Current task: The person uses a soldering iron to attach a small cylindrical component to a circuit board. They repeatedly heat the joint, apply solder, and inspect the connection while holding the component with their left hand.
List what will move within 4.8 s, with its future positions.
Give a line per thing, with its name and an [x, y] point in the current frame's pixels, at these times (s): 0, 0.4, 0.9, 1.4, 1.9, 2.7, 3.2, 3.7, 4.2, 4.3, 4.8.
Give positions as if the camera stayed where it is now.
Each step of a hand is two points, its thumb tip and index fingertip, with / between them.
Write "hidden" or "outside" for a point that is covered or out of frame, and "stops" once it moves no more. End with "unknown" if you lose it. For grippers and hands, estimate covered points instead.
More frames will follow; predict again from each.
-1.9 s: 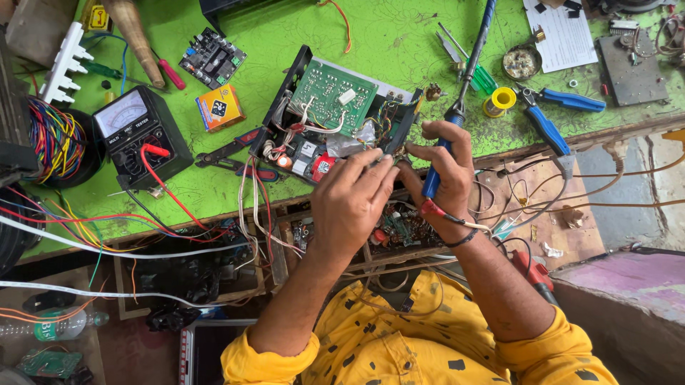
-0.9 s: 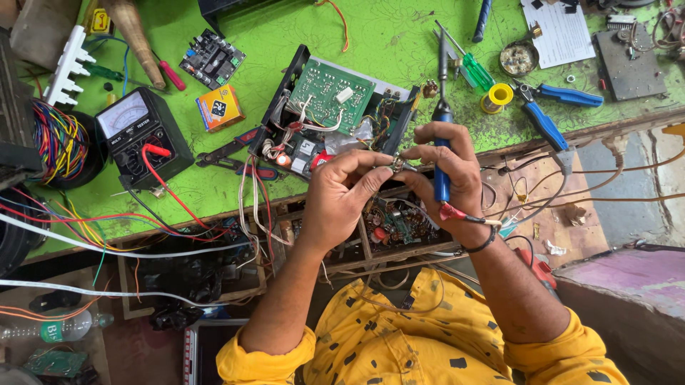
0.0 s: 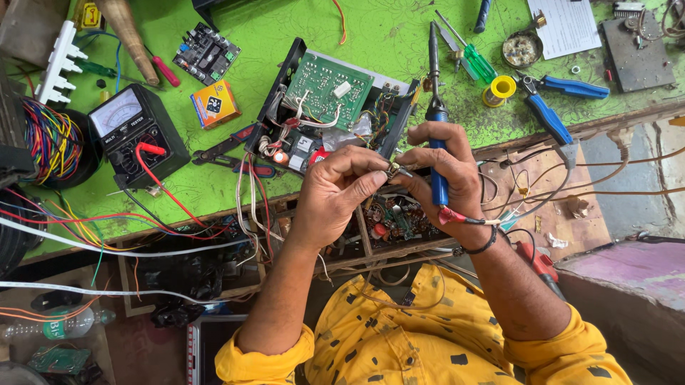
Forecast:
blue-handled soldering iron: [437, 120] [439, 119] [443, 117] [480, 114] [520, 91] [490, 77] [482, 79] [478, 84] [579, 117] [645, 108] [604, 75]
small metal potentiometer: [395, 169] [395, 167] [399, 165] [422, 152] [426, 138] [433, 112] [417, 120] [415, 123] stops
left hand: [380, 178]/[382, 171] [382, 177]/[384, 167] [386, 177]/[388, 163] [403, 163]/[397, 151] [423, 90]/[411, 67] [424, 119]/[422, 94] [415, 127]/[405, 126] [408, 134]/[402, 127] [397, 126]/[392, 130] [396, 121]/[393, 125] [402, 124]/[397, 127]
right hand: [390, 182]/[402, 158] [389, 180]/[404, 156] [390, 178]/[409, 156] [421, 164]/[433, 143] [460, 145]/[468, 116] [431, 123]/[439, 98] [420, 129]/[429, 121] [422, 130]/[431, 120] [554, 136]/[581, 118] [639, 100]/[670, 91] [608, 59]/[627, 49]

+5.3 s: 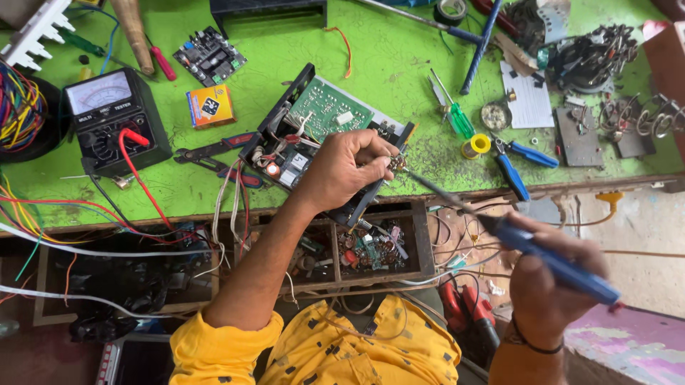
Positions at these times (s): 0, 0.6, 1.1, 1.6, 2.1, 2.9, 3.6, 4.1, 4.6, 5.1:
blue-handled soldering iron: [514, 235] [492, 231] [493, 230] [492, 234] [487, 231] [490, 230] [490, 230] [492, 234] [463, 235] [462, 225]
small metal potentiometer: [396, 163] [394, 161] [394, 162] [397, 163] [396, 162] [397, 162] [396, 162] [394, 162] [365, 168] [326, 181]
thin twisted coloured wires: hidden hidden hidden hidden hidden hidden hidden hidden [370, 153] [331, 166]
left hand: [388, 163]/[389, 160] [390, 166]/[386, 165] [391, 166]/[387, 164] [391, 161]/[390, 160] [392, 163]/[390, 160] [392, 162]/[390, 160] [391, 160]/[390, 159] [389, 159]/[390, 157] [348, 164]/[351, 161] [313, 178]/[319, 177]
right hand: [535, 253]/[547, 237] [503, 250]/[518, 238] [505, 249]/[518, 235] [506, 251]/[519, 241] [502, 248]/[513, 238] [500, 243]/[513, 233] [499, 240]/[514, 232] [490, 239]/[506, 230] [464, 267]/[480, 245] [479, 261]/[495, 241]

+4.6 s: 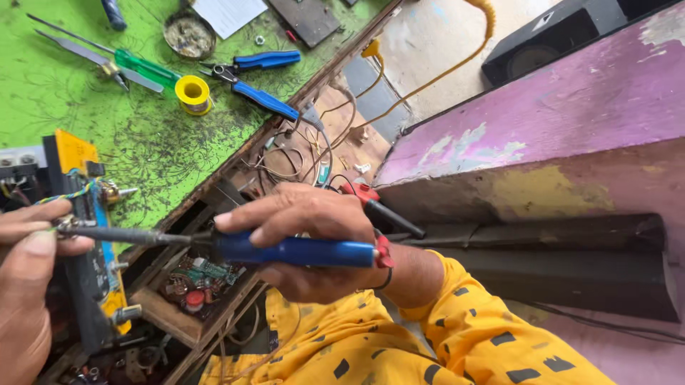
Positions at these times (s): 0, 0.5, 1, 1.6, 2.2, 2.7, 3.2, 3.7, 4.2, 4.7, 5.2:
blue-handled soldering iron: [230, 247] [225, 216] [278, 226] [254, 233] [252, 214] [254, 226] [356, 104] outside outside stops
small metal potentiometer: [71, 227] [70, 256] [82, 205] [82, 206] [77, 206] [71, 203] [152, 206] hidden hidden hidden hidden
thin twisted coloured wires: [66, 196] [65, 227] hidden hidden hidden hidden [37, 197] [41, 198] [58, 198] [83, 192] [77, 197]
left hand: [41, 241]/[51, 227] [47, 268]/[63, 251] [53, 211]/[61, 196] [60, 204]/[61, 202] [59, 203]/[59, 203] [54, 201]/[60, 200] outside [12, 217]/[24, 210] [63, 207]/[61, 200] [78, 207]/[90, 202] [87, 207]/[94, 202]
right hand: [265, 275]/[258, 240] [278, 250]/[274, 216] [312, 234]/[319, 199] [286, 231]/[297, 197] [283, 207]/[292, 188] [295, 228]/[298, 200] unknown

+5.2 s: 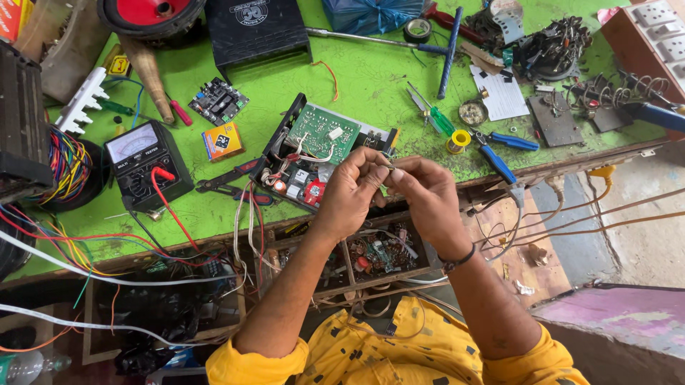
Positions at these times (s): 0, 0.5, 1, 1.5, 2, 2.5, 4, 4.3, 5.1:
blue-handled wire cutters: [496, 147] [496, 147] [496, 147] [496, 147] [496, 147] [496, 143] [433, 213] [430, 213] [416, 205]
left hand: [387, 168]/[388, 169] [396, 186]/[391, 186] [399, 189]/[394, 186] [397, 184]/[394, 184] [390, 180]/[391, 182] [402, 169]/[400, 169] [413, 190]/[411, 185] [413, 191]/[412, 185] [402, 181]/[407, 182]
right hand: [396, 172]/[391, 168] [406, 183]/[410, 181] [407, 180]/[408, 182] [405, 183]/[405, 183] [395, 190]/[398, 192] [483, 154]/[513, 120] [421, 224]/[421, 201] [420, 223]/[418, 206] [403, 219]/[403, 201]

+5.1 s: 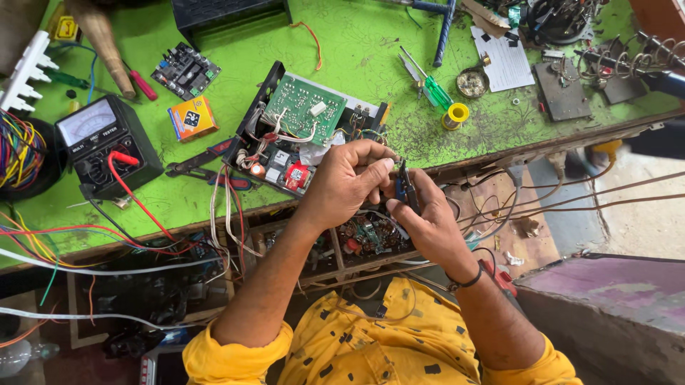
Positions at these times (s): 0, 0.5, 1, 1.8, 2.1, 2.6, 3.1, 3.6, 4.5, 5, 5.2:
blue-handled wire cutters: [406, 187] [406, 189] [411, 188] [395, 190] [395, 191] [394, 191] [394, 191] [415, 189] [499, 123] stops
round tin of soldering flux: [471, 83] [471, 83] [471, 83] [471, 83] [471, 83] [471, 83] [471, 83] [471, 83] [518, 57] [397, 143] [395, 146]
left hand: [390, 163]/[395, 163] [392, 165]/[397, 164] [392, 166]/[396, 164] [379, 159]/[384, 162] [378, 160]/[384, 163] [379, 160]/[384, 164] [378, 161]/[384, 164] [379, 161]/[385, 160] [374, 146]/[376, 142] [377, 147]/[379, 145] [380, 148]/[380, 149]
right hand: [391, 204]/[392, 184] [392, 205]/[393, 182] [398, 200]/[399, 191] [378, 203]/[377, 183] [378, 204]/[378, 186] [377, 203]/[378, 185] [377, 204]/[376, 187] [401, 189]/[403, 179] [476, 79]/[507, 35] [395, 168]/[403, 119] [391, 169]/[397, 121]

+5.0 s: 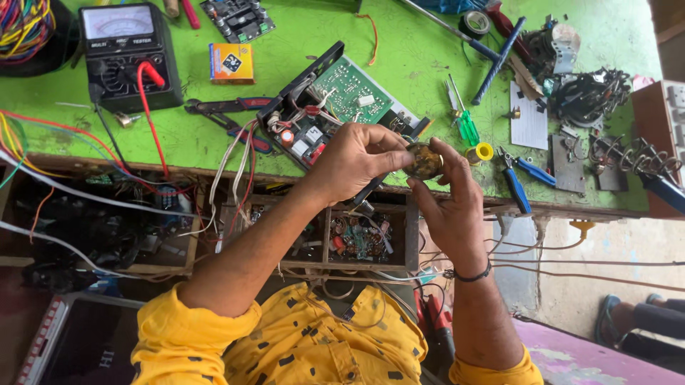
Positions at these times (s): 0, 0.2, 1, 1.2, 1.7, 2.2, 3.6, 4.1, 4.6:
round tin of soldering flux: [424, 161] [422, 164] [422, 164] [431, 161] [413, 171] [409, 173] [512, 142] [508, 136] [508, 136]
thin twisted coloured wires: [409, 140] [407, 141] [407, 140] [408, 140] [406, 141] [406, 140] [404, 140] [405, 142] [370, 131]
left hand: [409, 158]/[408, 157] [411, 161]/[407, 162] [412, 160]/[407, 161] [412, 159]/[409, 158] [410, 156]/[402, 157] [407, 156]/[401, 157] [396, 146]/[392, 147] [392, 152]/[394, 154] [352, 133]/[357, 132]
right hand: [414, 184]/[439, 141] [412, 184]/[436, 141] [417, 186]/[432, 142] [417, 184]/[447, 137] [405, 196]/[429, 149] [400, 196]/[429, 149] [493, 134]/[528, 119] [406, 162]/[422, 143] [390, 133]/[390, 114]

